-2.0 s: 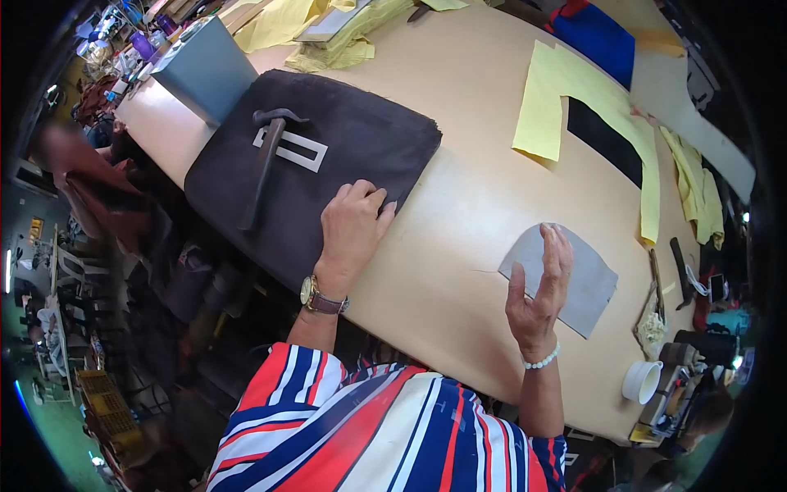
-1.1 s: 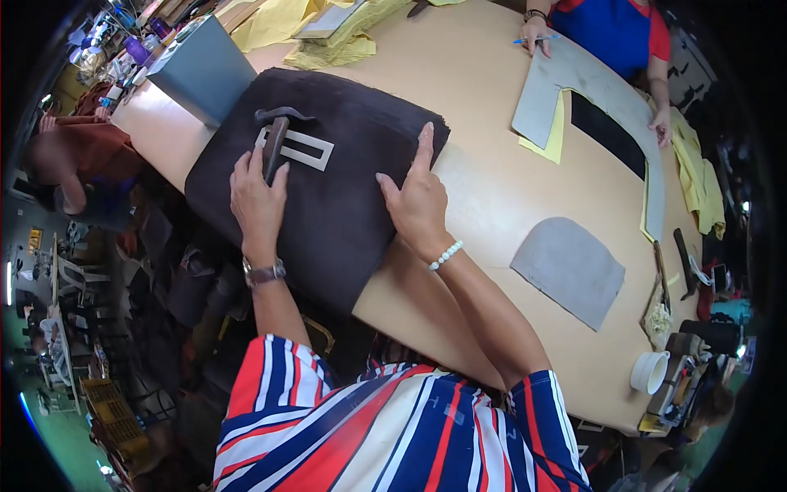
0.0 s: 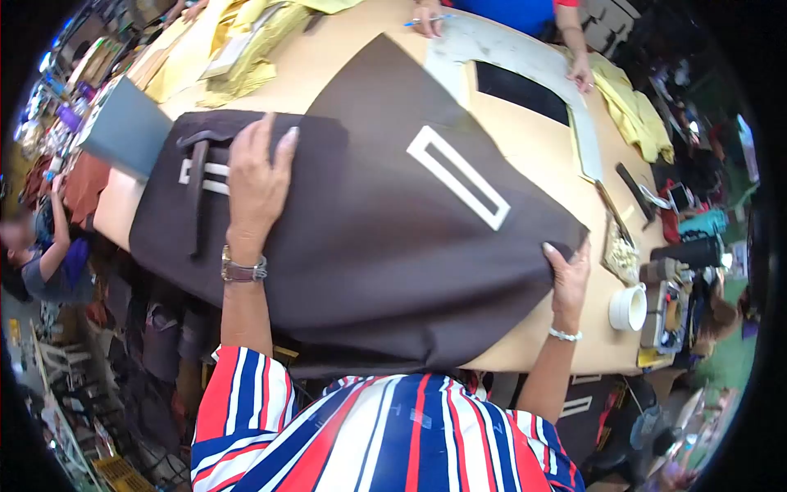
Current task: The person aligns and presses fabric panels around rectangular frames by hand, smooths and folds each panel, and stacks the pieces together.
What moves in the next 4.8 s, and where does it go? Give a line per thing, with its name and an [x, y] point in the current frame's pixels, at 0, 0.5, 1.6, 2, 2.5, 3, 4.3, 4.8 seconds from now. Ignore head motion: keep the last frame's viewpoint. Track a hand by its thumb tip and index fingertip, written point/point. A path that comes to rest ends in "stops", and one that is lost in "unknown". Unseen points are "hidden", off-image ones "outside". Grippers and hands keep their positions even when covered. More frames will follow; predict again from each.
dark brown fabric panel with white rectangular frame: [412, 234] [453, 275] [502, 295] [501, 292] [494, 287] [487, 278] [482, 283] [465, 284]
left hand: [291, 134]/[268, 114] [379, 163]/[382, 126] [447, 252]/[418, 209] [446, 251]/[419, 209] [446, 252]/[416, 209] [446, 252]/[417, 210] [430, 242]/[413, 208] [395, 273]/[387, 234]
right hand: [547, 246]/[578, 223] [573, 284]/[600, 281] [625, 308]/[639, 307] [639, 314]/[643, 313] [589, 295]/[582, 261] [546, 265]/[549, 236] [512, 258]/[515, 222] [477, 251]/[471, 215]

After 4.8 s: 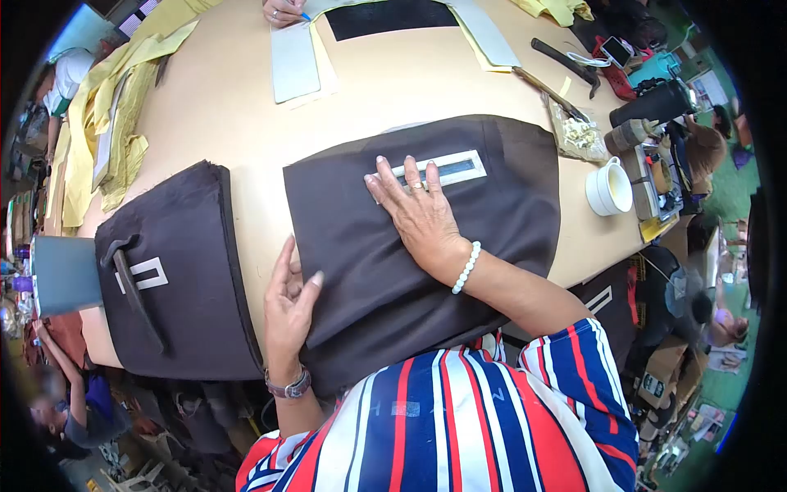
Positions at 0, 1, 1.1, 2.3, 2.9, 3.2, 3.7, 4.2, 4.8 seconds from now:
dark brown fabric panel with white rectangular frame: [400, 252] [443, 243] [441, 245] [419, 42] [439, 213] [429, 195] [414, 180] [406, 183] [403, 185]
left hand: [318, 280]/[295, 243] [338, 324]/[311, 276] [330, 317]/[299, 268] [210, 180]/[208, 144] [322, 251]/[321, 228] [304, 152]/[303, 144] [290, 127]/[288, 122] [291, 128]/[292, 126] [506, 217]/[500, 175]
right hand: [400, 208]/[373, 175] [544, 243]/[573, 223] [549, 249]/[567, 229] [587, 34]/[581, 11] [550, 181]/[575, 157] [520, 109]/[545, 84] [500, 86]/[526, 62] stops

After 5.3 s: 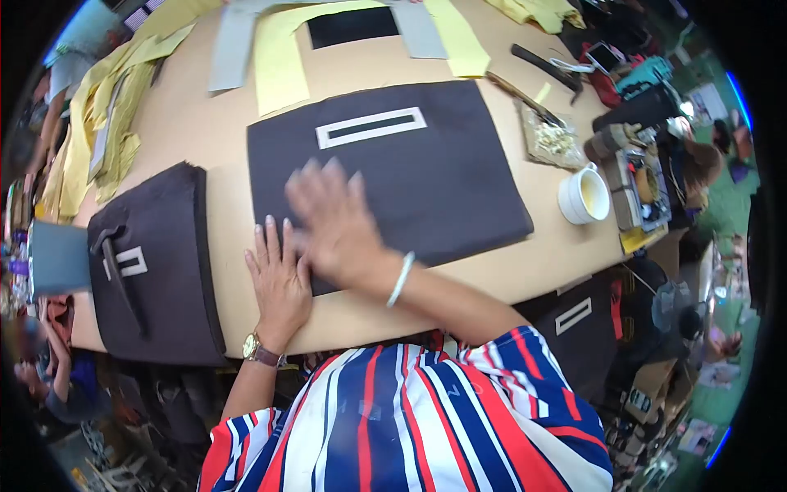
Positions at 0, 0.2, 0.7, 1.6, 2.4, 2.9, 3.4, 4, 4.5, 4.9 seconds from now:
dark brown fabric panel with white rectangular frame: [393, 184] [385, 184] [386, 187] [387, 173] [559, 378] [569, 364] [555, 344] [576, 360] stops
left hand: [304, 258]/[287, 224] [303, 255]/[288, 222] [301, 253]/[276, 222] [264, 163]/[253, 124] [557, 338]/[566, 339] [538, 377]/[543, 378] [520, 357]/[521, 354] [537, 314]/[547, 294] [193, 267]/[173, 264] [191, 273]/[175, 268]
right hand: [296, 235]/[299, 181] [361, 256]/[369, 197] [534, 182]/[549, 153] [480, 107]/[510, 85] [609, 399]/[622, 388] [627, 350]/[640, 338] [607, 331]/[622, 321] [647, 268]/[672, 284] [277, 208]/[257, 165] [211, 247]/[181, 214]

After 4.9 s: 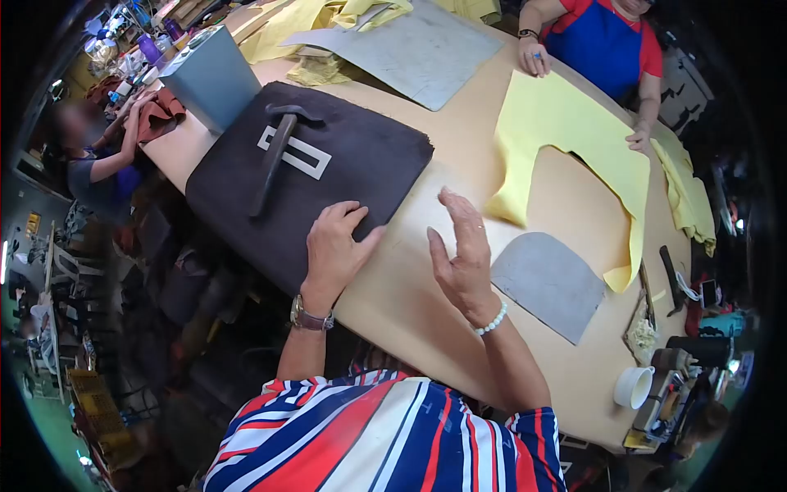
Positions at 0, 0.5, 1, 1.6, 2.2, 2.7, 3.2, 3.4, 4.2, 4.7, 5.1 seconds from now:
dark brown fabric panel with white rectangular frame: [307, 182] [307, 183] [301, 184] [319, 203] [442, 255] [483, 317] [512, 318] [506, 324] [503, 334] [498, 324] [500, 325]
dark-handled hammer: [274, 156] [274, 156] [274, 156] [266, 134] [271, 150] [275, 166] stops
left hand: [378, 229]/[365, 210] [356, 216]/[355, 214] [341, 209]/[346, 205] [269, 152]/[254, 130] [334, 125]/[314, 105] [472, 217]/[464, 207] [470, 233]/[477, 227] [455, 256]/[464, 251] [508, 237]/[495, 206] [493, 231]/[491, 209] [501, 238]/[494, 223]
right hand: [433, 234]/[445, 192] [418, 228]/[429, 183] [358, 198]/[417, 154] [416, 197]/[460, 165] [581, 304]/[610, 300] [598, 347]/[629, 345] [616, 321]/[646, 314] [610, 320]/[642, 312] [630, 385]/[643, 389] [648, 386]/[648, 390] [639, 386]/[644, 355]

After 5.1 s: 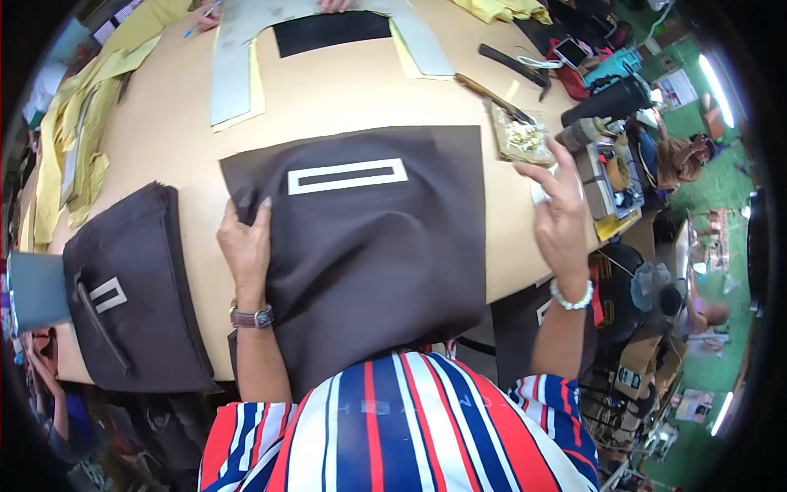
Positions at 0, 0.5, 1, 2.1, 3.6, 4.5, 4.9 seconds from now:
dark brown fabric panel with white rectangular frame: [363, 252] [348, 257] [344, 259] [339, 262] [351, 264] [327, 73] [366, 245]
left hand: [264, 199]/[249, 191] [256, 214]/[237, 201] [257, 216]/[237, 200] [236, 221]/[219, 204] [209, 282]/[201, 241] [173, 197]/[170, 167] [278, 366]/[272, 328]
right hand: [548, 202]/[523, 167] [429, 204]/[399, 173] [408, 207]/[408, 177] [357, 212]/[342, 174] [498, 200]/[520, 170] [517, 69]/[531, 45] [508, 268]/[528, 233]

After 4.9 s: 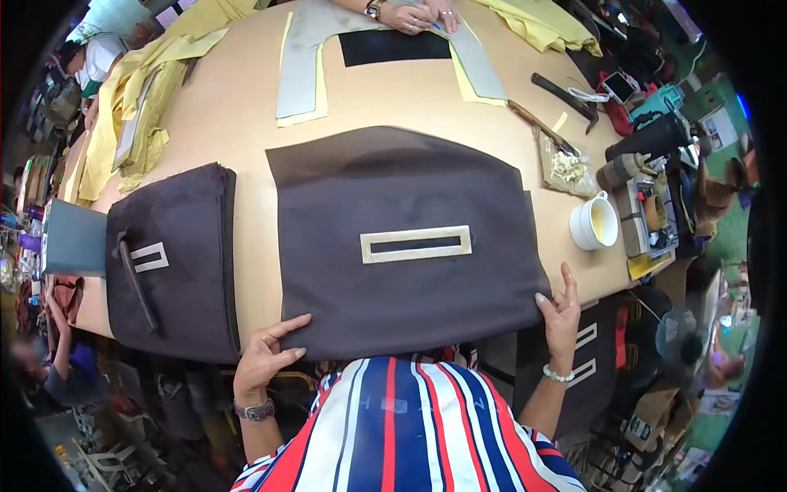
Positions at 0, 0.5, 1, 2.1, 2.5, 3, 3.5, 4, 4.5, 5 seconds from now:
dark brown fabric panel with white rectangular frame: [408, 252] [406, 258] [401, 219] [397, 202] [393, 203] [386, 204] [388, 209] [406, 219] [405, 210] [404, 204]
left hand: [305, 352]/[306, 316] [298, 212]/[303, 202] [295, 172]/[297, 161] [288, 143]/[287, 138] [290, 141]/[288, 136] [473, 196]/[463, 158] [317, 260]/[295, 223] [310, 258]/[299, 224] [306, 198]/[281, 192] [302, 175]/[264, 149]
right hand: [538, 293]/[561, 262] [528, 183]/[554, 161] [509, 145]/[530, 120] [496, 120]/[527, 105] [495, 122]/[521, 103] [494, 119]/[517, 101] [481, 117]/[504, 98] [437, 229]/[475, 181] [510, 178]/[553, 156] [500, 145]/[534, 131]

